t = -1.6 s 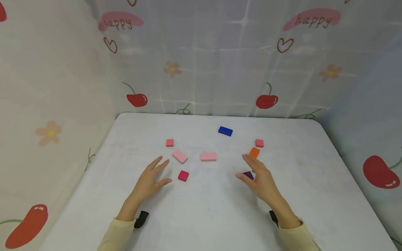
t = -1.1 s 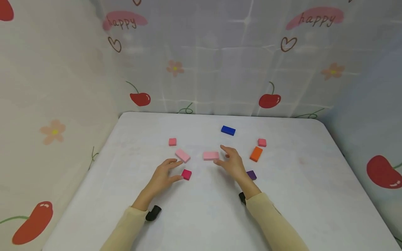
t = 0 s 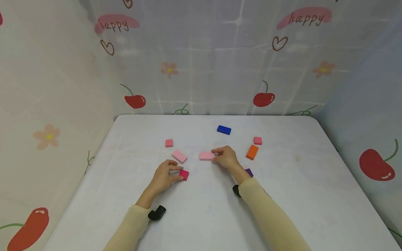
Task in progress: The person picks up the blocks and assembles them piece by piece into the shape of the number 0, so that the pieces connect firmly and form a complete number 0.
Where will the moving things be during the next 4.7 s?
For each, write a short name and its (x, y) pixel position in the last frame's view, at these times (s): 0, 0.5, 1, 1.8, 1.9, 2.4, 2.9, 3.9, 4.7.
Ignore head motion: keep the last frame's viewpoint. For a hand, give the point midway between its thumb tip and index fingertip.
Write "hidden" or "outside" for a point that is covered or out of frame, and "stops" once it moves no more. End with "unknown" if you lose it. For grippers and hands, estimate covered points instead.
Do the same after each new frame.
light pink rectangular block: (207, 155) (207, 159) (208, 171) (209, 182) stops
magenta square block: (184, 175) (184, 175) (184, 176) (192, 178) stops
left hand: (185, 173) (185, 173) (185, 173) (193, 176) (194, 177) (195, 178) (196, 178) (196, 178) (201, 181)
right hand: (214, 156) (214, 159) (215, 171) (216, 182) (216, 182) (215, 183) (215, 183) (215, 182) (219, 179)

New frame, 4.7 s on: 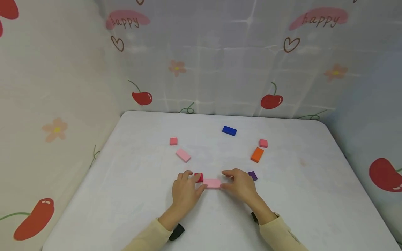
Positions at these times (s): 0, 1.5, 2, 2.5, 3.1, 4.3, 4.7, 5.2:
purple square block: (252, 176) (252, 176) (251, 176) (249, 175) (240, 175) (227, 177) stops
right hand: (223, 179) (256, 171) (256, 175) (253, 176) (245, 177) (231, 180) stops

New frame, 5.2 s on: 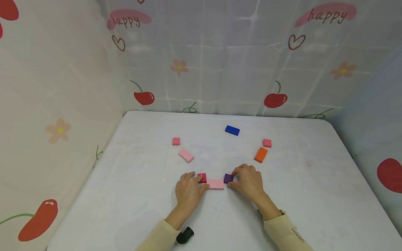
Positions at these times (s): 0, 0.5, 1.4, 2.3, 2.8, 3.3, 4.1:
orange rectangular block: (261, 155) (261, 155) (260, 155) (253, 155) (240, 157) (230, 162) (229, 165)
right hand: (232, 182) (232, 181) (267, 152) (257, 153) (243, 155) (234, 160) (232, 163)

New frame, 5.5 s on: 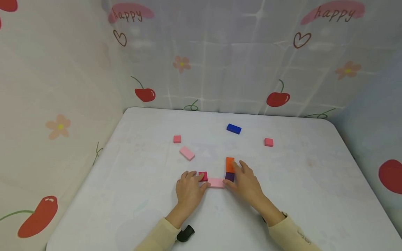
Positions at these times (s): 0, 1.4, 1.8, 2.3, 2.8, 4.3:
light pink rectangular block: (187, 153) (187, 153) (187, 153) (188, 153) (192, 154) (201, 161)
left hand: (209, 179) (208, 179) (197, 163) (188, 156) (193, 152) (204, 158)

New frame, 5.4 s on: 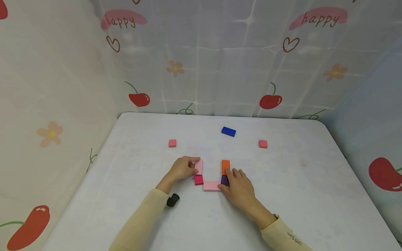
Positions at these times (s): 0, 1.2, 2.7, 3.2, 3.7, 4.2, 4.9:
coral pink square block: (263, 144) (263, 144) (263, 144) (263, 144) (263, 144) (263, 144) (251, 144)
left hand: (201, 165) (203, 171) (207, 178) stops
right hand: (225, 179) (225, 178) (224, 178) (227, 174) (259, 143) (269, 141) (256, 143)

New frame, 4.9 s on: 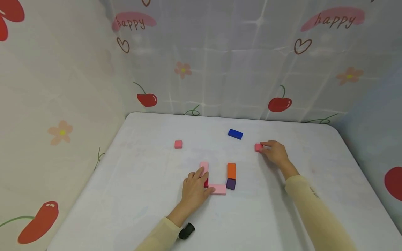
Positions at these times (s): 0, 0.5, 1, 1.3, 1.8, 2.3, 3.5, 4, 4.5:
coral pink square block: (259, 147) (246, 150) (239, 153) (236, 155) (233, 156) (232, 158) stops
right hand: (263, 146) (250, 149) (242, 152) (239, 154) (236, 155) (235, 155) (233, 156) (233, 154) (231, 168)

